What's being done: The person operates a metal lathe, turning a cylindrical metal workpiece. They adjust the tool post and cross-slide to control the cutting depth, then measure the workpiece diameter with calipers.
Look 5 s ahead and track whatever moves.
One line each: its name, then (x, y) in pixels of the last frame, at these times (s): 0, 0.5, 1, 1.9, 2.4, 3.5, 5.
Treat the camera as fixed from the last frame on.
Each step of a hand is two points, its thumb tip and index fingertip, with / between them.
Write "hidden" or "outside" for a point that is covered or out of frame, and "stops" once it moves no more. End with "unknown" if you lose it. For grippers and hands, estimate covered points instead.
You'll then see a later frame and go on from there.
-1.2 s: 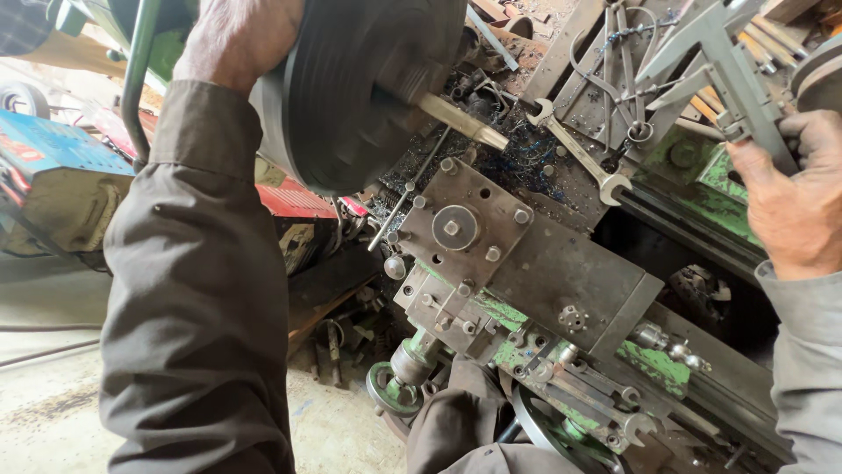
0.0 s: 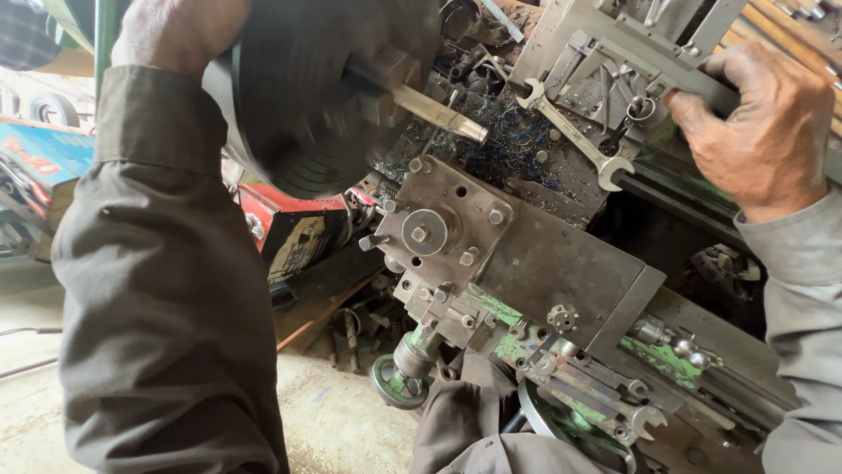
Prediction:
steel vernier caliper: (654, 61) (630, 58) (595, 74) (508, 69) (495, 71) stops
right hand: (694, 108)/(712, 101) (667, 91)/(691, 87) (637, 85)/(657, 84) (542, 38)/(552, 17) (529, 31)/(542, 19) (523, 31)/(533, 19) (523, 34)/(531, 21)

